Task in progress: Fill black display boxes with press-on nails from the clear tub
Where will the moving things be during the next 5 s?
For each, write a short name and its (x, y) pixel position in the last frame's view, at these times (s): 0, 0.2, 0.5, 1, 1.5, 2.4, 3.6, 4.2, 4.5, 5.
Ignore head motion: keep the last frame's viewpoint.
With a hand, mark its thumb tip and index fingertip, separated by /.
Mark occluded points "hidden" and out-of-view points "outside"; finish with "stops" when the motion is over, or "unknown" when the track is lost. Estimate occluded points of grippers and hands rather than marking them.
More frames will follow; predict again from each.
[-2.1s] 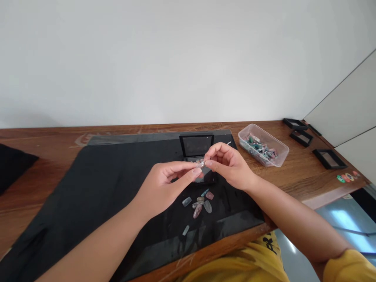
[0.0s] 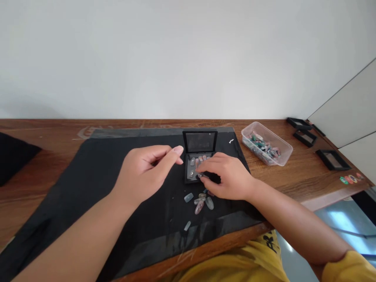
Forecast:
small teal press-on nail: (205, 192) (205, 192) (205, 192) (205, 192) (205, 192) (206, 192) (206, 170) stops
right hand: (200, 177)/(193, 176) (201, 180)/(195, 182) (200, 179)/(200, 177) (197, 178)/(202, 173) (198, 174)/(197, 173) (208, 189)/(205, 193) (209, 173)/(210, 173) (209, 168)/(211, 169) (210, 170)/(212, 171) (207, 173)/(208, 168)

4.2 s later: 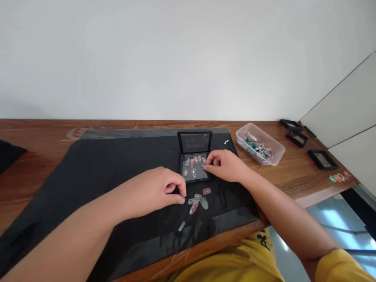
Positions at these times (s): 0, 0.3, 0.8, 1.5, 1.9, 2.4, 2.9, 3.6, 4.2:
blue-gray square press-on nail: hidden hidden hidden hidden (193, 172) (194, 174) (194, 177) (199, 167) (198, 167)
left hand: (180, 201)/(175, 203) (181, 200)/(174, 202) (180, 202)/(170, 202) (181, 199)/(170, 201) (192, 174)/(181, 180) (194, 171)/(191, 178) (192, 171)/(193, 180) (196, 172)/(200, 172) (195, 170)/(200, 166)
right hand: (204, 169)/(206, 169) (205, 170)/(207, 171) (203, 174)/(204, 169) (201, 179)/(199, 171) (198, 175)/(196, 168) (190, 185)/(193, 182) (188, 192)/(196, 179) (196, 173)/(204, 173) (193, 175)/(199, 176)

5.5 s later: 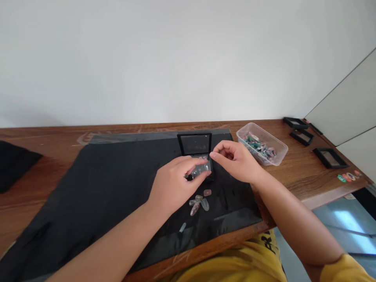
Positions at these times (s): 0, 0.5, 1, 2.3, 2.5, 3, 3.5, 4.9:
blue-gray square press-on nail: (207, 166) (209, 171) (207, 170) (206, 169) (205, 170) (206, 169) (206, 169) (201, 172)
left hand: (204, 168)/(206, 164) (205, 173)/(207, 170) (190, 167)/(185, 186) (192, 210)/(197, 209) (191, 211)/(194, 211) (191, 212)/(186, 217) (187, 210)/(177, 211) (187, 212)/(174, 209)
right hand: (203, 154)/(214, 160) (207, 155)/(213, 160) (213, 174)/(209, 168) (208, 173)/(205, 170) (207, 174)/(204, 171) (208, 173)/(206, 169) (207, 174)/(208, 170) (203, 177)/(201, 172)

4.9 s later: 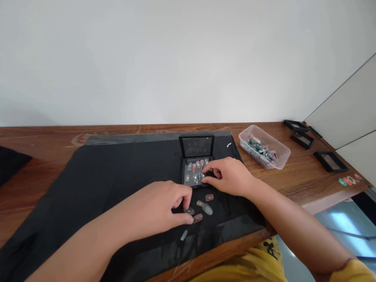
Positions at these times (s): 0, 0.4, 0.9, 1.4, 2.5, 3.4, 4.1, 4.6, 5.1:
small gray glitter press-on nail: (190, 211) (190, 210) (191, 208) (199, 176) (200, 170) (200, 170) (198, 171) (197, 177) (200, 176)
left hand: (188, 217)/(175, 214) (186, 216)/(177, 213) (186, 212)/(177, 214) (199, 178)/(191, 184) (208, 176)/(198, 180) (207, 181)/(198, 175) (204, 174)/(196, 175) (204, 179)/(197, 166) (205, 179)/(200, 165)
right hand: (204, 180)/(202, 175) (204, 180)/(204, 175) (210, 170)/(211, 166) (197, 185)/(197, 173) (197, 177)/(193, 169) (193, 176)/(197, 174) (190, 186)/(194, 170) (193, 186)/(191, 174) (195, 187)/(194, 173)

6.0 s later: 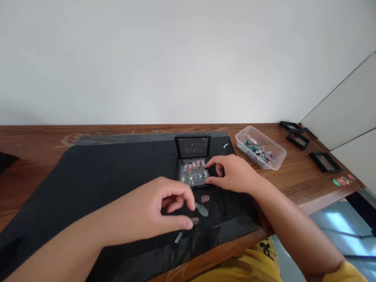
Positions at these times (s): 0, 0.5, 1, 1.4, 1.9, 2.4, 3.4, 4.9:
gray oval press-on nail: (203, 210) (203, 210) (203, 210) (203, 210) (203, 210) (203, 210) (199, 208) (193, 210)
narrow light blue press-on nail: (178, 237) (180, 236) (179, 236) (183, 236) (182, 235) (183, 231) hidden hidden
left hand: (191, 221)/(184, 216) (169, 238)/(176, 221) (166, 241)/(179, 231) (170, 240)/(177, 232) (171, 246)/(175, 235) (173, 238)/(174, 235) (177, 233)/(171, 237) (179, 232)/(171, 236)
right hand: (207, 181)/(206, 170) (209, 183)/(208, 173) (207, 203)/(203, 200) (209, 203)/(210, 203) (251, 139)/(253, 139) (222, 164)/(222, 163) (196, 217)/(193, 208) (192, 209)/(196, 213)

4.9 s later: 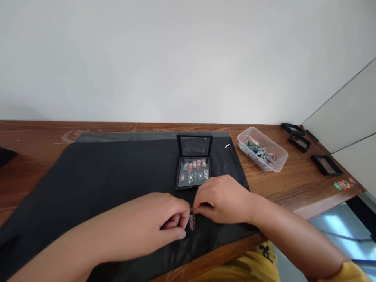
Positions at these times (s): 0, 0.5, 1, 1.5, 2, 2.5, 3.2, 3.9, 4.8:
gray oval press-on nail: (193, 211) (205, 195) (262, 146) hidden hidden hidden hidden hidden hidden
long pink patterned press-on nail: (192, 222) (192, 222) (193, 223) (193, 225) (192, 223) (194, 222) (204, 192) (206, 176) hidden
left hand: (179, 233)/(171, 236) (178, 233)/(173, 237) (185, 229)/(177, 236) (191, 221)/(182, 228) (183, 228)/(188, 219) (189, 223)/(183, 228) (204, 191)/(197, 196) (203, 181)/(203, 177) (205, 199)/(207, 195)
right hand: (192, 210)/(196, 214) (206, 195)/(207, 200) (260, 146)/(263, 150) (256, 141)/(259, 143) (253, 140)/(256, 142) (250, 141)/(252, 142) (195, 214)/(200, 192) (203, 182)/(207, 180) (264, 138)/(263, 138)

